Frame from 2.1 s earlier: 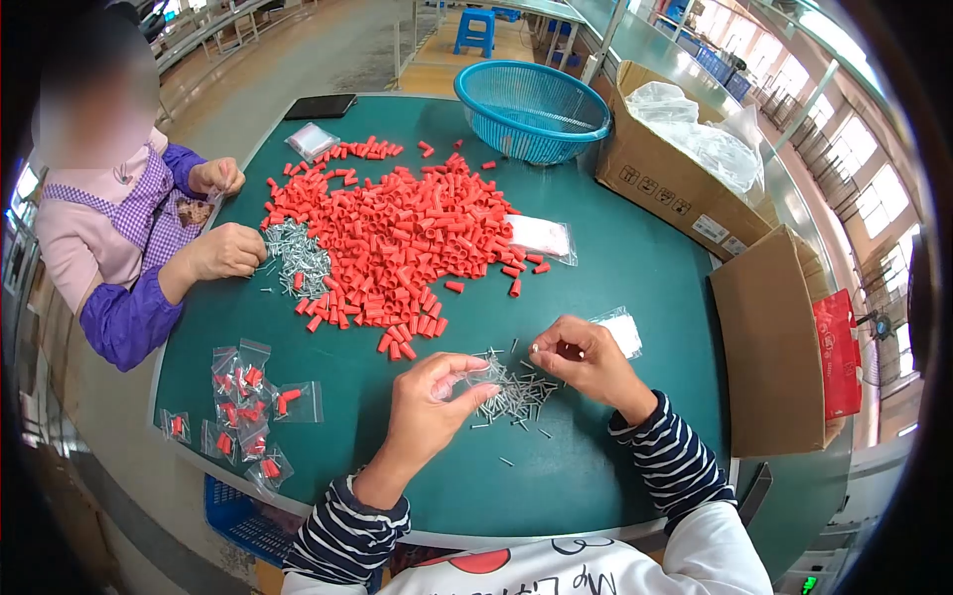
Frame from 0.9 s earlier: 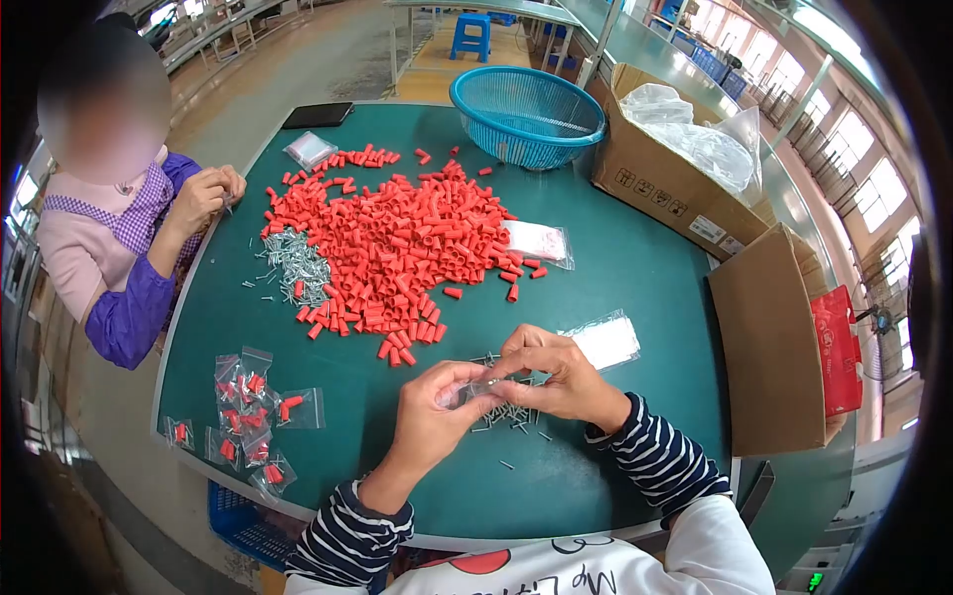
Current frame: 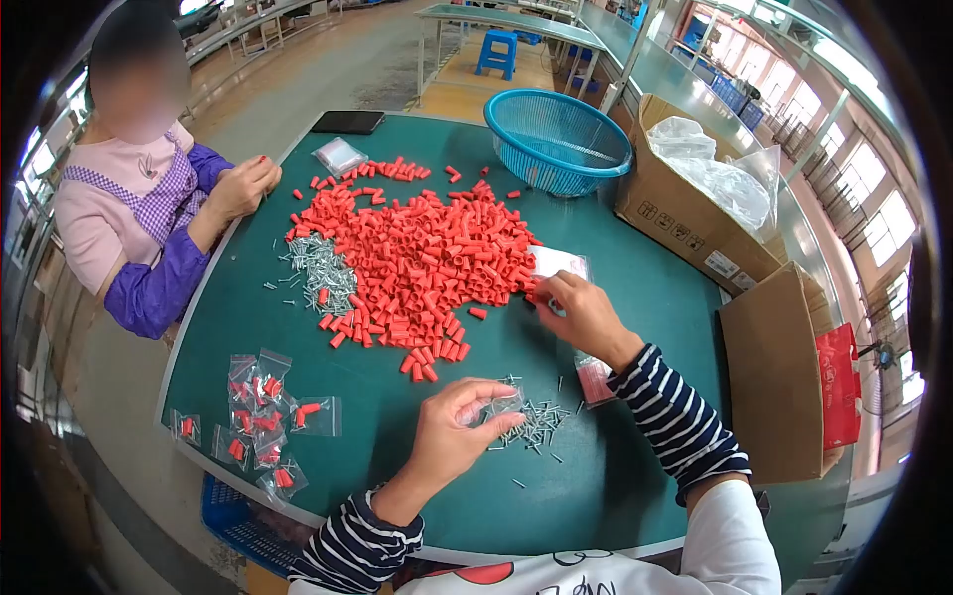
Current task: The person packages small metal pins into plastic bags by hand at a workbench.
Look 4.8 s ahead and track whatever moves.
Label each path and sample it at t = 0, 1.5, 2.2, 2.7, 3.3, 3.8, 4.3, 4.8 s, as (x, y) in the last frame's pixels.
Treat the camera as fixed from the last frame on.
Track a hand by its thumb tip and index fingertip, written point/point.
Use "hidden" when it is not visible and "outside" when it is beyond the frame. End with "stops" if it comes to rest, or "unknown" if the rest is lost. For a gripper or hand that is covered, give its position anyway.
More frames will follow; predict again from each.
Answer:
small clear zip bag: (503, 405) (495, 409) (506, 414) (506, 416) (504, 407) (494, 422) (472, 387) (308, 356)
stack of empty clear zip bags: (474, 415) (476, 417) (472, 417) (469, 418) (480, 421) (481, 434) (470, 433) (480, 418)
few red plastic caps: (536, 299) (516, 408) hidden hidden hidden hidden (473, 389) (299, 357)
left hand: (518, 419)/(510, 392) (523, 423)/(517, 393) (515, 414)/(517, 393) (514, 419)/(512, 401) (519, 415)/(513, 410) (524, 429)/(522, 421) (495, 390)/(502, 383) (516, 405)/(528, 397)
right hand: (545, 309)/(542, 300) (539, 424)/(533, 406) (534, 419)/(532, 409) (552, 423)/(549, 417) (556, 412)/(557, 406) (549, 428)/(549, 419) (550, 380)/(538, 357) (520, 429)/(519, 411)

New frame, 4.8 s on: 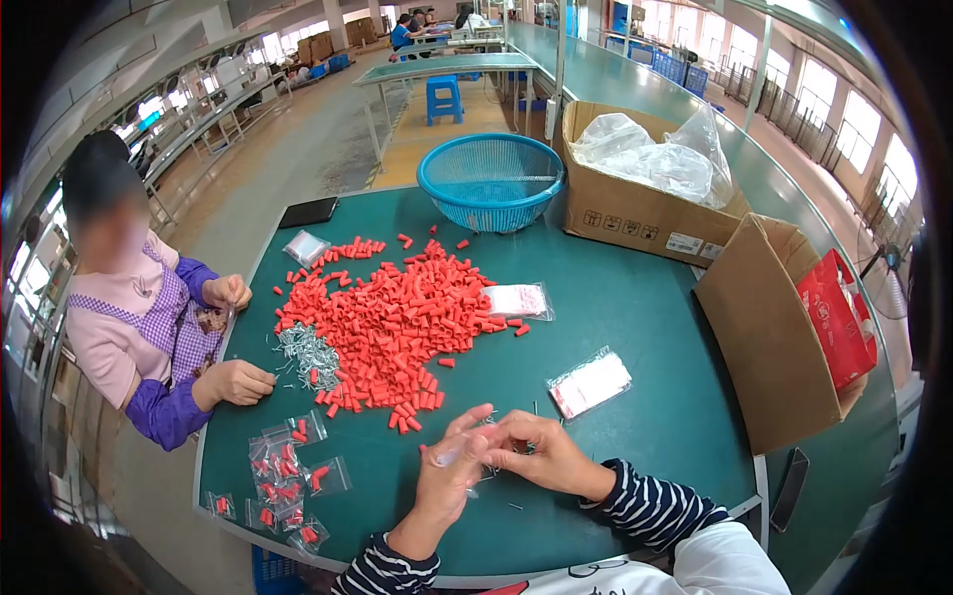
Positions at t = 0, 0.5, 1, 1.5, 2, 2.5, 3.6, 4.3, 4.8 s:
small clear zip bag: (476, 445) (493, 435) (484, 435) (482, 434) (468, 435) (467, 436) (468, 437) (476, 439) (479, 431)
few red plastic caps: hidden hidden (515, 328) (515, 328) (516, 327) (519, 352) hidden (474, 437) (469, 431)
left hand: (474, 437)/(491, 427) (486, 435)/(487, 427) (485, 449)/(473, 444) (492, 447)/(481, 427) (483, 438)/(473, 426) (482, 439)/(470, 421) (483, 442)/(478, 423) (487, 445)/(481, 421) (478, 440)/(471, 417)
right hand: (487, 457)/(484, 441) (503, 429)/(501, 426) (516, 430)/(505, 403) (538, 403)/(529, 392) (532, 330)/(523, 319) (530, 360)/(530, 347) (503, 445)/(474, 432) (521, 450)/(486, 445) (542, 412)/(525, 403)

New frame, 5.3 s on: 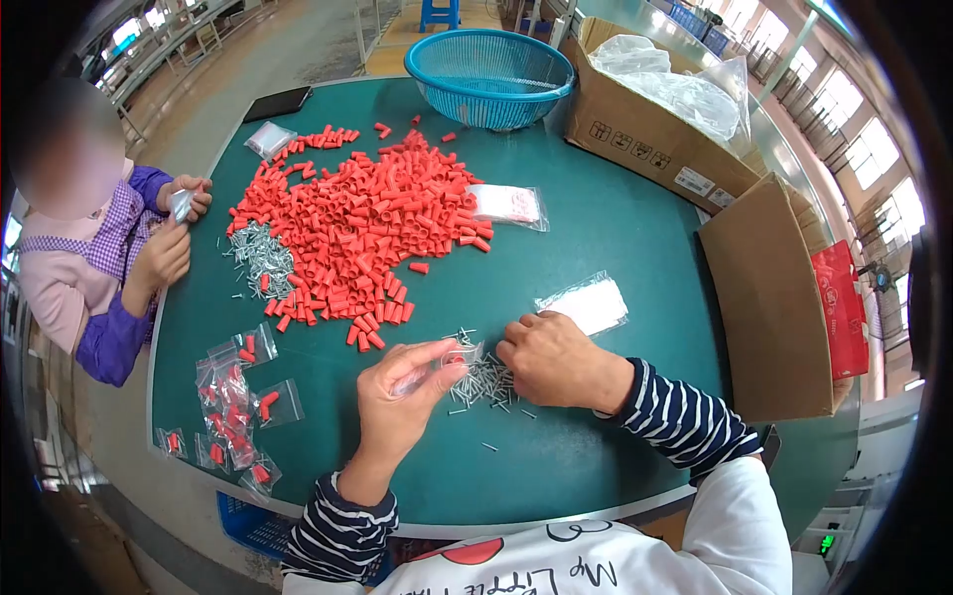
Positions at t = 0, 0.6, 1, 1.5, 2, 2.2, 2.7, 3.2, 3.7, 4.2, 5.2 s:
small clear zip bag: (460, 357) (474, 366) (470, 371) (470, 366) (478, 371) (478, 377) (478, 369) (468, 377) (471, 376) (478, 371) (259, 351)
stack of empty clear zip bags: (408, 382) (423, 387) (421, 392) (413, 385) (411, 381) (415, 388) (408, 385) (418, 398) (419, 400) (415, 376) (424, 388)
pinch of metal pins: (522, 331) (520, 344) (488, 373) hidden hidden hidden hidden hidden hidden hidden hidden
few red plastic caps: (453, 358) hidden hidden hidden (479, 379) (482, 387) (481, 376) (480, 377) (480, 378) (480, 379) (255, 348)
left hand: (460, 374)/(450, 345) (473, 383)/(467, 352) (475, 389)/(469, 356) (464, 375)/(463, 351) (458, 366)/(460, 355) (460, 369)/(462, 363) (453, 367)/(455, 358) (465, 384)/(464, 375) (470, 390)/(465, 379) (453, 360)/(449, 352) (447, 366)/(475, 340)
right hand: (520, 373)/(521, 358) (522, 358)/(518, 354) (495, 382)/(488, 371) (508, 366)/(502, 344) (497, 364)/(494, 356) (495, 358)/(494, 352) (489, 359)/(491, 355) (485, 383)/(486, 375) (501, 376)/(501, 368) (491, 355)/(488, 349) (457, 388)/(455, 369)

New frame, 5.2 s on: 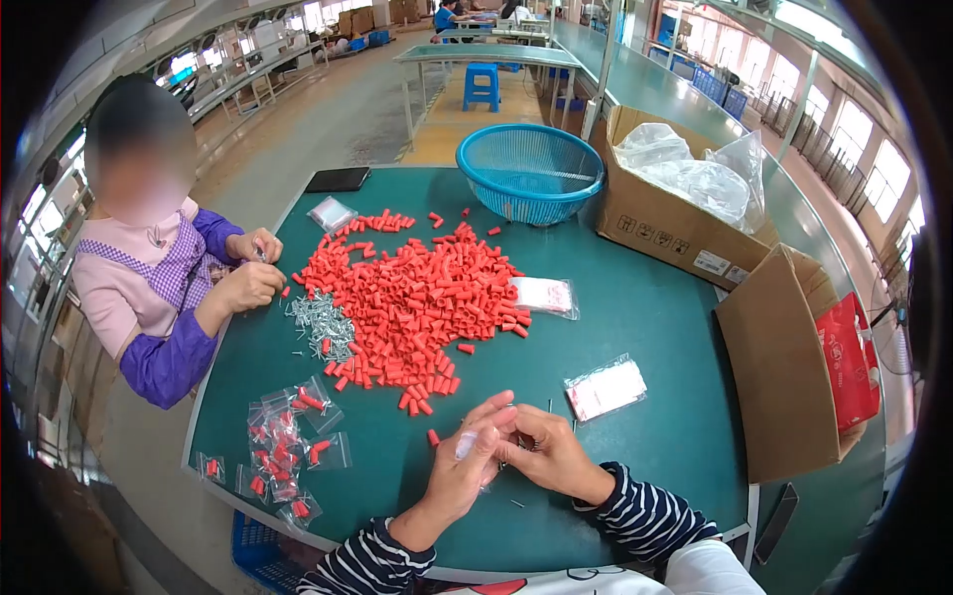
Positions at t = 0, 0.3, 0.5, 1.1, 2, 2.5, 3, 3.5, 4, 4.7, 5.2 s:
small clear zip bag: hidden hidden (492, 423) (494, 413) (508, 484) (506, 478) (516, 457) (517, 441) (521, 440) (520, 442) (503, 424)
stack of empty clear zip bags: (468, 445) (466, 436) (459, 431) (446, 424) (427, 420) (440, 428) (466, 449) (455, 449) (472, 451) (477, 451) (456, 439)
left hand: (488, 428)/(511, 410) (487, 421)/(502, 409) (474, 416)/(489, 409) (467, 410)/(476, 399) (454, 402)/(449, 410) (471, 419)/(476, 411) (512, 443)/(513, 436) (504, 451)/(496, 442) (513, 456)/(512, 440) (518, 452)/(521, 437) (497, 431)/(496, 416)
right hand: (494, 447)/(494, 432) (503, 433)/(501, 424) (511, 422)/(511, 413) (518, 405)/(516, 404) (522, 483)/(515, 458) (530, 475)/(534, 467) (537, 453)/(535, 442) (538, 448)/(537, 419) (543, 452)/(540, 422) (535, 450)/(537, 442) (571, 440)/(565, 428)

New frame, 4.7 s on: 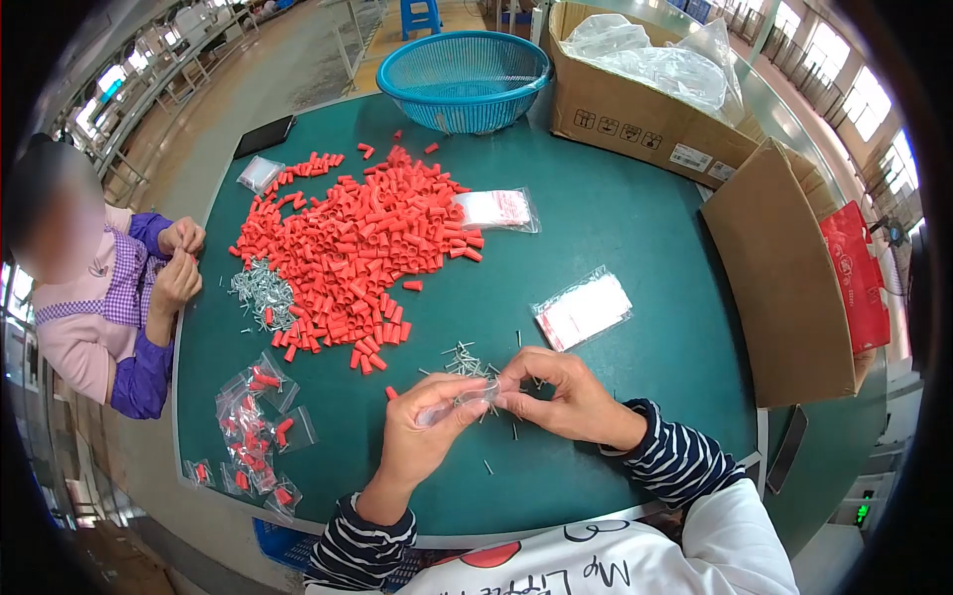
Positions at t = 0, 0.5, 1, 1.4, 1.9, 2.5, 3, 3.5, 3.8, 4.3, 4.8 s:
small clear zip bag: (482, 394) (459, 375) (471, 395) (464, 393) (478, 394) (478, 399) (485, 401) (470, 390) (469, 388) (457, 391) (458, 392)
stack of empty clear zip bags: (433, 412) (406, 402) (414, 406) (420, 409) (433, 409) (436, 411) (438, 415) (421, 406) (424, 410) stops
pinch of metal pins: hidden (533, 379) (519, 377) (508, 376) (503, 376) (502, 383) (498, 397) hidden hidden hidden hidden
left hand: (482, 406)/(483, 388) (452, 385)/(450, 366) (463, 400)/(456, 384) (467, 403)/(463, 383) (481, 409)/(475, 383) (484, 413)/(480, 385) (490, 412)/(491, 394) (473, 398)/(471, 376) (477, 402)/(473, 379) (469, 400)/(465, 375) (470, 404)/(463, 381)
right hand: (502, 402)/(503, 392) (547, 381)/(538, 368) (516, 386)/(516, 373) (522, 384)/(520, 375) (508, 388)/(505, 380) (505, 398)/(504, 386) (514, 405)/(510, 395) (510, 385)/(501, 374) (497, 405)/(485, 391) (489, 399)/(482, 386) (503, 398)/(490, 389)

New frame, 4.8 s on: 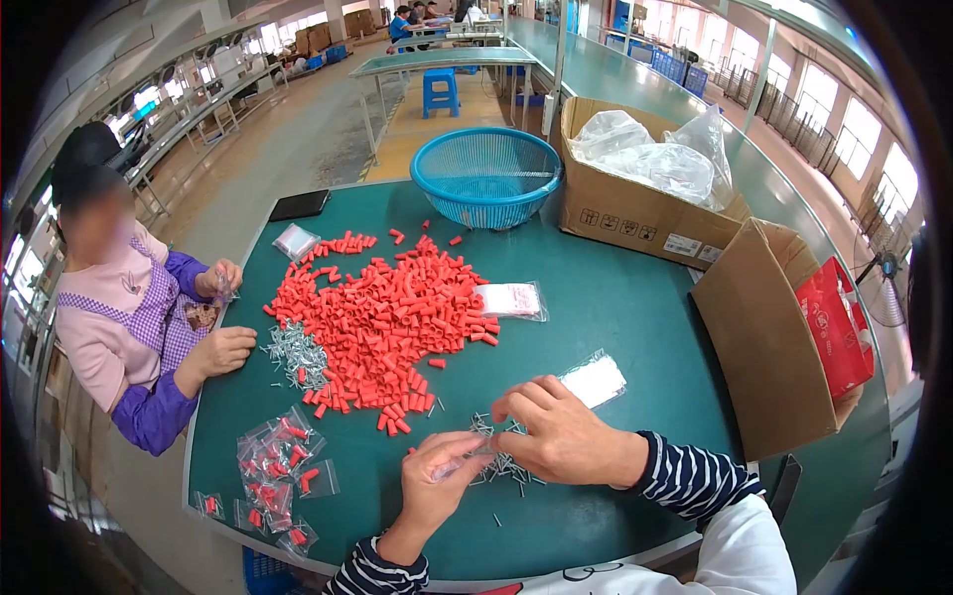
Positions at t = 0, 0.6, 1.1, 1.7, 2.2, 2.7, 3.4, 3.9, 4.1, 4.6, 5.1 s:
small clear zip bag: (476, 451) (477, 446) (446, 429) (451, 428) (472, 442) (460, 445) (480, 449) (465, 436) (456, 436) (451, 445) (464, 443)
stack of empty clear zip bags: (442, 469) (439, 470) (401, 448) (406, 451) (436, 461) (436, 461) (450, 465) (435, 453) (430, 452) (437, 453) (436, 458)
pinch of metal pins: hidden (543, 412) (529, 413) (528, 416) (485, 438) hidden hidden hidden hidden hidden hidden
few red plastic caps: hidden hidden hidden hidden hidden hidden (411, 379) (455, 374) (477, 422) (477, 429) (476, 437)
left hand: (486, 461)/(481, 441) (481, 456)/(469, 440) (407, 426)/(410, 407) (455, 441)/(441, 423) (480, 452)/(469, 440) (481, 453)/(468, 440) (484, 457)/(475, 445) (472, 446)/(461, 434) (469, 441)/(456, 428) (465, 446)/(459, 428) (474, 449)/(468, 430)
right hand: (516, 454)/(506, 446) (554, 419)/(545, 407) (549, 410)/(537, 399) (544, 411)/(544, 408) (502, 447)/(502, 436) (471, 442)/(469, 426) (424, 382)/(416, 374) (464, 386)/(454, 376) (490, 427)/(479, 416) (480, 450)/(473, 438) (484, 454)/(489, 430)

